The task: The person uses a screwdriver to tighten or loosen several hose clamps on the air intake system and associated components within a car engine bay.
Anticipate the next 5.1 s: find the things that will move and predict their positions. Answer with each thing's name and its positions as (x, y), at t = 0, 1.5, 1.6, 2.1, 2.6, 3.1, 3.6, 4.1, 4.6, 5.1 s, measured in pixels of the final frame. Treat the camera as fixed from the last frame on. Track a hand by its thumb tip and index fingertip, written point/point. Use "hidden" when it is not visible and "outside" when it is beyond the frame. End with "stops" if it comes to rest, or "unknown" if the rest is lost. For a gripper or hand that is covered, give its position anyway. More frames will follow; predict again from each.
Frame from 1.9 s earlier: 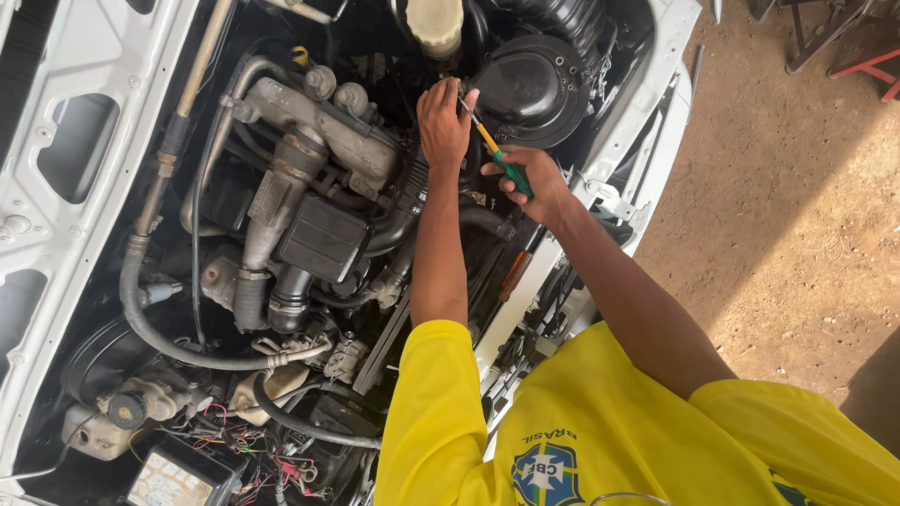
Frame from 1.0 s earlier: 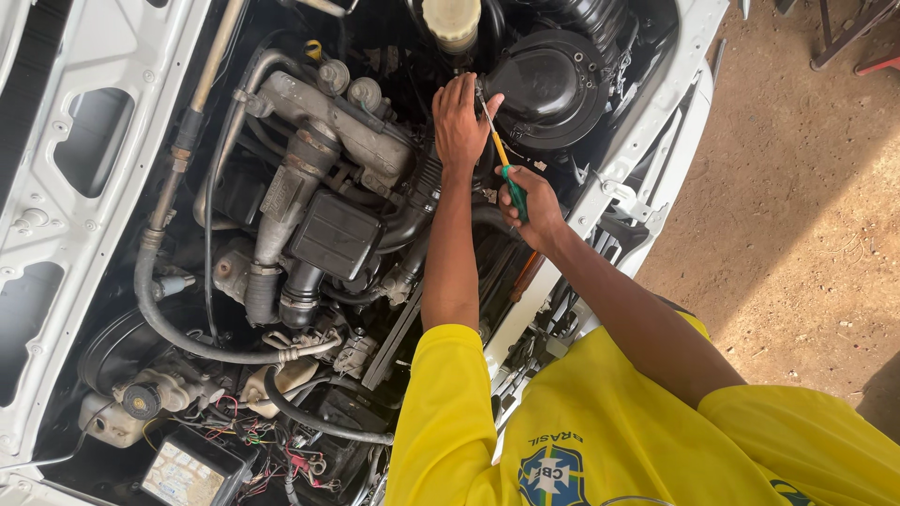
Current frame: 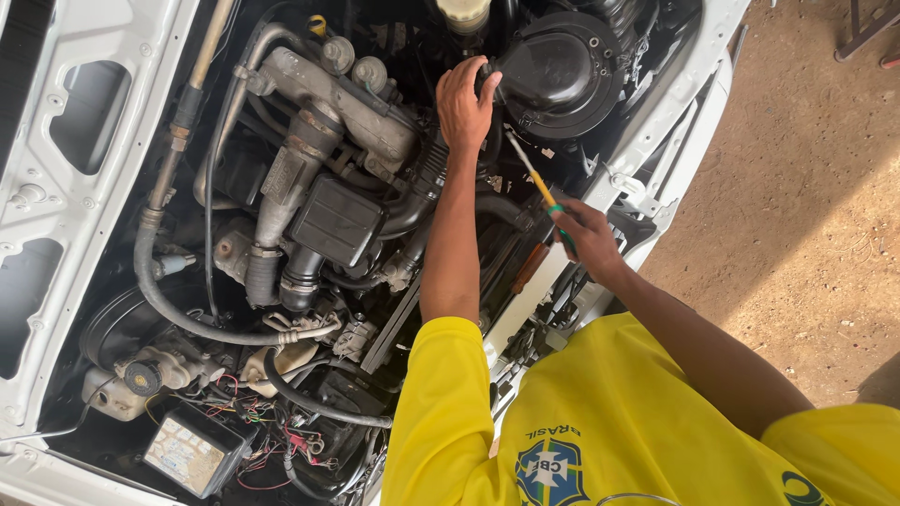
green and yellow screwdriver: (546, 194) (609, 135) (607, 131) (605, 137) (608, 131) (607, 128) (615, 142) (613, 143) (601, 143) (609, 147)
left hand: (498, 71)/(481, 58) (588, 94)/(552, 28) (595, 95)/(553, 31) (594, 102)/(560, 33) (595, 103)/(560, 34) (587, 93)/(557, 48) (602, 101)/(601, 100) (602, 101)/(606, 98) (588, 104)/(595, 100) (596, 102)/(592, 93)
right hand: (556, 211)/(549, 208) (613, 149)/(617, 141) (609, 149)/(614, 142) (606, 156)/(612, 150) (607, 154)/(616, 148) (612, 149)/(619, 141) (640, 142)/(629, 147) (624, 150)/(607, 167) (611, 155)/(615, 166) (624, 154)/(606, 172)

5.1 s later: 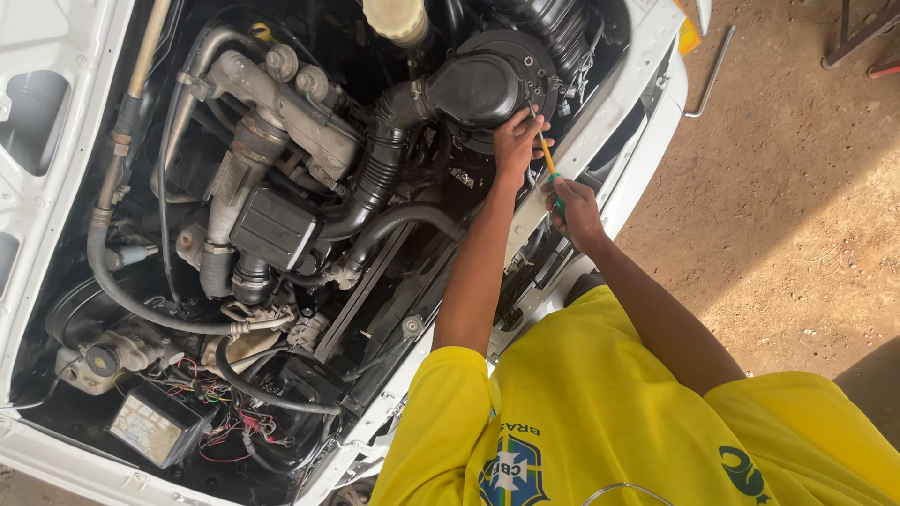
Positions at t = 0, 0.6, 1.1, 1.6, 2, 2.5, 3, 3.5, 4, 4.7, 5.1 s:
green and yellow screwdriver: (550, 166) (547, 163) (547, 166) (546, 172) (546, 170) (548, 173) (550, 169) (542, 177) stops
right hand: (559, 177)/(544, 193) (560, 176)/(541, 191) (558, 178)/(541, 195) (556, 181)/(539, 194) (560, 179)/(549, 198) (554, 182)/(549, 207) (556, 182)/(550, 198) (547, 190)/(532, 194) (548, 195)/(533, 195) (543, 196)/(537, 201) (552, 218)/(535, 215)

